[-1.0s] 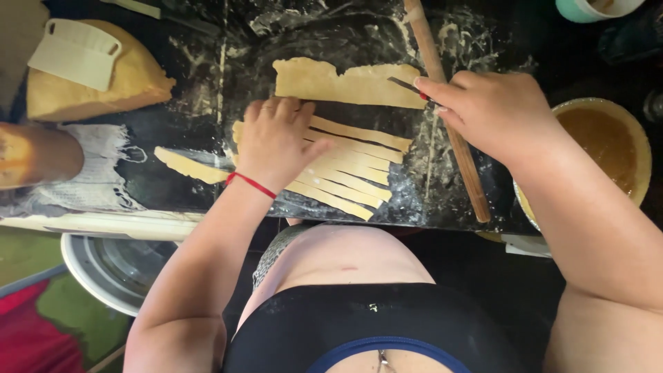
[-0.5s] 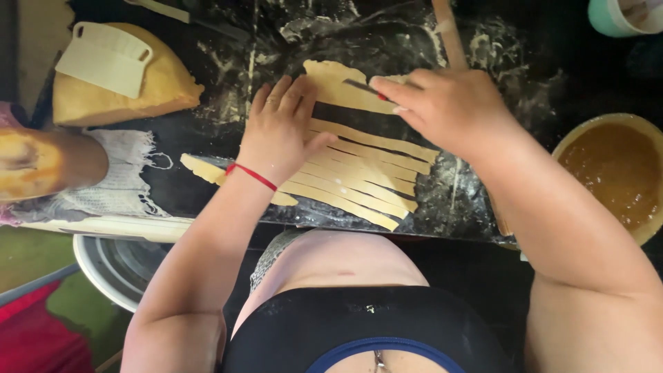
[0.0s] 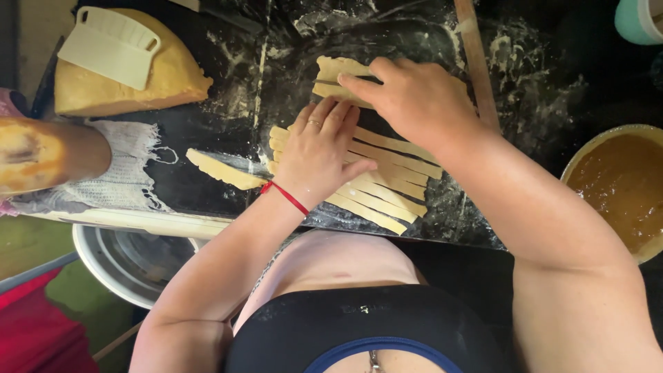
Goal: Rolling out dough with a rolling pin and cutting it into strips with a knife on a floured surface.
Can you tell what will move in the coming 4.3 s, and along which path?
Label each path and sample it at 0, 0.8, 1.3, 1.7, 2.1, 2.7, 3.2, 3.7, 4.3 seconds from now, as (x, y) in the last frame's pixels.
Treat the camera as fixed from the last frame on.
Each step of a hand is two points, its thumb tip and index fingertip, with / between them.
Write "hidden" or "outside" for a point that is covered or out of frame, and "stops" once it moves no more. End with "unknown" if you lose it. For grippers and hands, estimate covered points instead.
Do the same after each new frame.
small knife with red handle: (394, 97) (393, 99) (404, 101) (439, 107) (445, 107) (483, 113) (510, 118) (542, 116) (536, 108)
wooden rolling pin: (487, 108) (487, 108) (487, 108) (487, 108) (487, 108) (478, 120) (491, 122) (488, 115) (488, 115)
long dough strip: (368, 102) (368, 102) (368, 102) (368, 102) (368, 102) (368, 102) (368, 102) (390, 102) (390, 102)
left hand: (381, 167)/(353, 107) (378, 153)/(350, 102) (432, 174)/(414, 113) (445, 174)/(416, 117) (472, 180)/(465, 119) (483, 176)/(481, 119) (476, 181)/(476, 125) (410, 132)/(385, 83) (323, 102)/(320, 90)
right hand: (392, 91)/(349, 76) (452, 112)/(407, 92) (456, 110)/(420, 97) (495, 112)/(456, 101) (493, 113)/(465, 102) (545, 119)/(501, 108) (569, 130)/(521, 111) (565, 130)/(552, 98) (482, 123)/(482, 124)

